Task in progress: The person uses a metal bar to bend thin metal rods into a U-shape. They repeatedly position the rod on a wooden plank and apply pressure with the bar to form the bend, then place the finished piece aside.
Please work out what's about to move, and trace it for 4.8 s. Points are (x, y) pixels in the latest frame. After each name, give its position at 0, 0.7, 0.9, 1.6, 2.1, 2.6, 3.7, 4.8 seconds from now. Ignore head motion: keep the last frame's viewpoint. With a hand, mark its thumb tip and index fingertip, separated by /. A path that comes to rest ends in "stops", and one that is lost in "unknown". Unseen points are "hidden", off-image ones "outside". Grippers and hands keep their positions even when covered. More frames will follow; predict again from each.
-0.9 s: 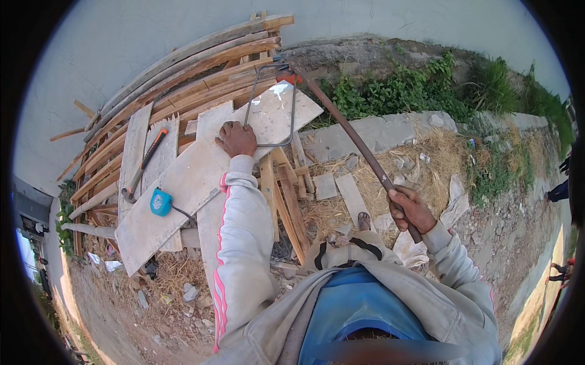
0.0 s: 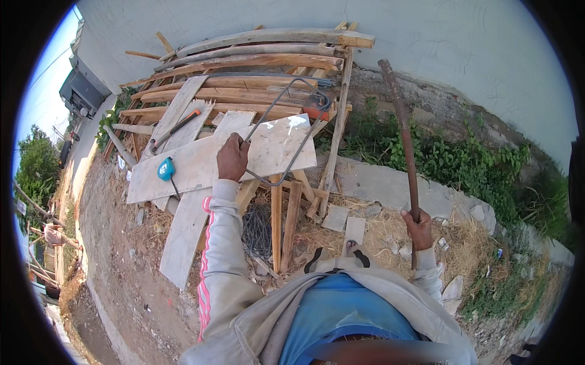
bent metal rod loop: (282, 130) (278, 140) (277, 144) (261, 167) (265, 141) (273, 138) (276, 116) (287, 112)
rusty metal bending bar: (407, 146) (382, 181) (383, 180) (376, 163) (383, 143) (385, 174) (385, 193) (383, 179)
left hand: (248, 142)/(239, 144) (233, 158)/(224, 164) (231, 162)/(221, 168) (215, 189)/(209, 194) (223, 140)/(215, 145) (233, 136)/(225, 138) (247, 105)/(246, 101) (240, 99)/(237, 100)
right hand: (401, 215)/(406, 220) (393, 224)/(399, 231) (396, 222)/(402, 228) (394, 208)/(399, 213) (398, 199)/(403, 205) (393, 219)/(399, 227) (384, 244)/(386, 250) (385, 233)/(389, 242)

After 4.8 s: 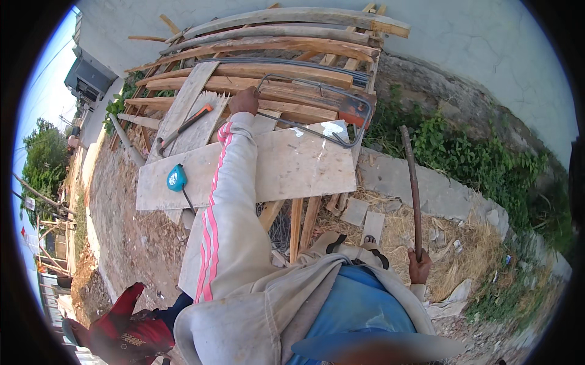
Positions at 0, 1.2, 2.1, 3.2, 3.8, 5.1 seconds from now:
bent metal rod loop: (314, 108) (308, 108) (311, 103) (311, 101) (307, 98) (253, 225)
rusty metal bending bar: (415, 192) (408, 176) (412, 171) (423, 214) (411, 170) (439, 170)
left hand: (258, 92)/(255, 92) (340, 141)/(340, 128) (352, 142)/(350, 135) (353, 136)/(352, 130) (355, 140)/(351, 132) (185, 261)/(227, 246)
right hand: (410, 249)/(413, 257) (428, 236)/(432, 240) (434, 232)/(440, 239) (424, 235)/(431, 248) (428, 232)/(435, 241) (435, 200)/(440, 206)

